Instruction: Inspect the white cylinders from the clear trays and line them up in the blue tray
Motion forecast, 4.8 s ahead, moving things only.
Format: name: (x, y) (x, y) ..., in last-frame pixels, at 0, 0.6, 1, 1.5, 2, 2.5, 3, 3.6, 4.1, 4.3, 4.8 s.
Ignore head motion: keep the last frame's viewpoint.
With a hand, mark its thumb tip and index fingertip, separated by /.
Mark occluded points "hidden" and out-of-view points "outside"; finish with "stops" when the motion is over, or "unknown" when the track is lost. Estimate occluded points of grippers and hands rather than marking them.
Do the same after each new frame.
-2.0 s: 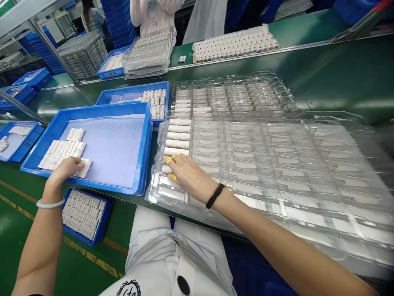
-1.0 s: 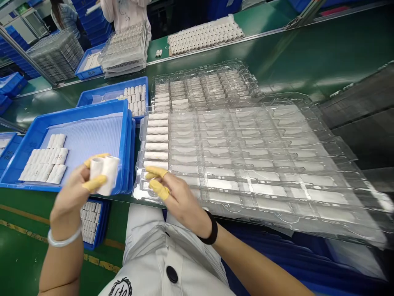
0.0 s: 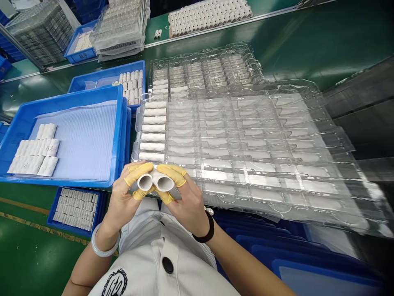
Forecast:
white cylinder: (145, 181) (136, 184) (140, 176) (141, 175) (141, 178) (140, 177) (138, 176) stops
white cylinder: (164, 182) (160, 184) (164, 174) (165, 173) (165, 176) (165, 177) stops
left hand: (151, 185)/(153, 168) (130, 170)/(144, 172) (129, 163)/(144, 163) (128, 167)/(145, 161) (136, 166)/(148, 159) (133, 160)/(150, 167) (134, 159)/(150, 162) (134, 160)/(149, 174) (132, 158)/(148, 158) (133, 159)/(146, 157) (134, 161)/(148, 166)
right hand: (158, 182)/(154, 168) (159, 175)/(155, 174) (162, 163)/(159, 168) (163, 163)/(161, 167) (164, 166)/(154, 168) (176, 156)/(150, 158) (172, 158)/(149, 158) (169, 162)/(153, 167) (169, 162)/(149, 158) (167, 166)/(154, 164) (171, 157)/(150, 159)

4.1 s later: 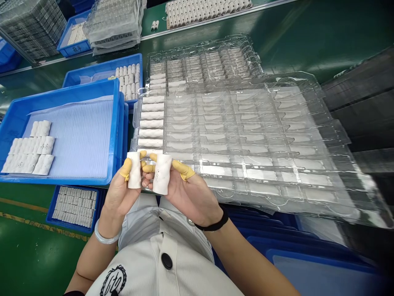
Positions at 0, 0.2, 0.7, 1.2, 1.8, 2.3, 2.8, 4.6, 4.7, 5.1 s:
white cylinder: (134, 170) (137, 171) (137, 170) (136, 169) (138, 170) (137, 170) (135, 170) (150, 162) stops
white cylinder: (162, 174) (162, 174) (163, 176) (160, 176) (166, 176) (164, 173) (163, 173) (141, 174) (141, 174) hidden
white cylinder: (39, 164) (39, 164) (39, 164) (39, 164) (39, 164) (39, 164) (39, 164) (43, 167) (46, 166) (67, 160)
white cylinder: (46, 164) (46, 164) (46, 164) (46, 164) (46, 164) (46, 164) (46, 164) (51, 163) (54, 163) (73, 162)
left hand: (130, 155)/(146, 154) (131, 156)/(144, 154) (132, 158)/(146, 163) (130, 155)/(148, 160) (138, 158)/(150, 166) (128, 158)/(149, 162) (127, 156)/(148, 160) (55, 167)/(47, 164) unknown
right hand: (168, 158)/(147, 155) (166, 162)/(152, 160) (170, 152)/(148, 155) (168, 158)/(148, 155) (168, 158)/(156, 162) (173, 154)/(152, 154) (171, 155)/(156, 158) (149, 175)/(141, 172) (149, 176)/(140, 171) (135, 182)/(129, 170)

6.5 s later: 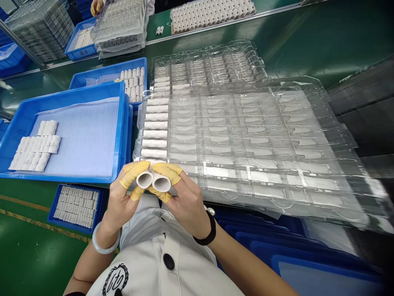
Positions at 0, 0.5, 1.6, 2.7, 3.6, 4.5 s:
white cylinder: (161, 183) (168, 176) (169, 174) (170, 178) (168, 176) (171, 178)
left hand: (145, 184)/(149, 165) (134, 163)/(143, 163) (137, 161)/(147, 155) (139, 159)/(154, 160) (133, 159)/(151, 158) (139, 156)/(156, 166)
right hand: (151, 184)/(149, 168) (169, 160)/(155, 169) (166, 158)/(156, 163) (174, 157)/(156, 158) (175, 155)/(157, 156) (174, 156)/(157, 160)

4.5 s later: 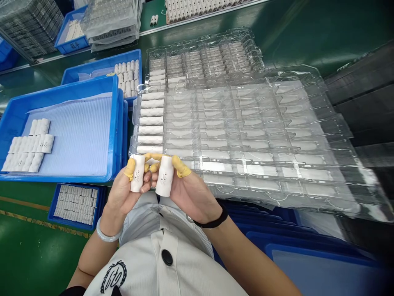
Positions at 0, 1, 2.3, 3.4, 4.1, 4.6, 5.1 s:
white cylinder: (137, 173) (138, 172) (138, 165) (171, 118) (173, 94) (180, 94) (180, 94)
white cylinder: (165, 176) (164, 173) (157, 174) (185, 120) (177, 99) (176, 103) (180, 101)
left hand: (134, 154)/(151, 163) (131, 155)/(146, 159) (134, 152)/(139, 148) (132, 166)/(139, 150) (36, 147)/(39, 141) (62, 140)/(46, 141) unknown
right hand: (168, 153)/(152, 157) (165, 155)/(152, 157) (140, 184)/(148, 159) (168, 124)/(167, 117) (176, 101)/(171, 91) (184, 109)/(181, 97) (188, 138)/(180, 130)

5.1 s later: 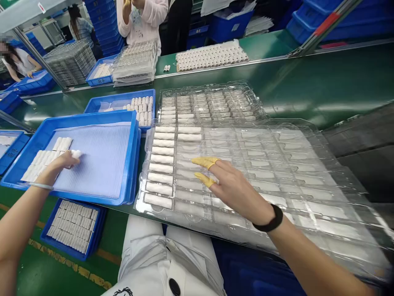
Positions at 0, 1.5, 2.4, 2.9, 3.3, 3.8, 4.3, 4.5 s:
white cylinder: hidden (156, 205) (149, 196) (150, 192) (149, 199) stops
right hand: (198, 174)/(190, 164) (167, 205)/(167, 189) (169, 189)/(168, 191) (171, 186)/(169, 193) (173, 189)/(165, 191) (187, 181)/(165, 187) (186, 181)/(163, 184) (182, 186)/(167, 189)

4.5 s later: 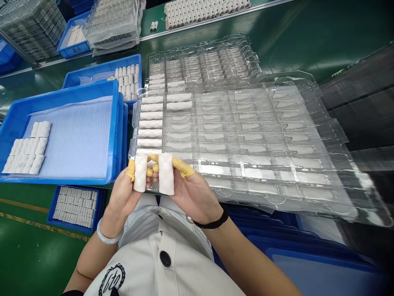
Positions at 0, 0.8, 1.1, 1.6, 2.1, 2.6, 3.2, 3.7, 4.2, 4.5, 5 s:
white cylinder: (140, 173) (140, 171) (139, 171) (143, 172) (150, 177) (145, 174) (142, 171) (142, 171) (140, 169) (140, 169) (152, 169)
left hand: (136, 155)/(151, 165) (132, 157)/(152, 165) (132, 155)/(151, 162) (139, 158)/(150, 169) (171, 191)/(157, 165) (143, 160)/(155, 167) (136, 158)/(153, 164) (138, 158)/(151, 164) (135, 157)/(151, 162) (134, 158)/(149, 163) (146, 160)/(153, 156)
right hand: (169, 156)/(154, 161) (173, 153)/(153, 154) (171, 155)/(154, 155) (170, 157)/(160, 165) (173, 153)/(163, 158) (174, 154)/(163, 156) (172, 152)/(155, 155) (168, 156)/(157, 161) (174, 151)/(156, 152) (169, 156)/(158, 157) (146, 174)/(152, 165)

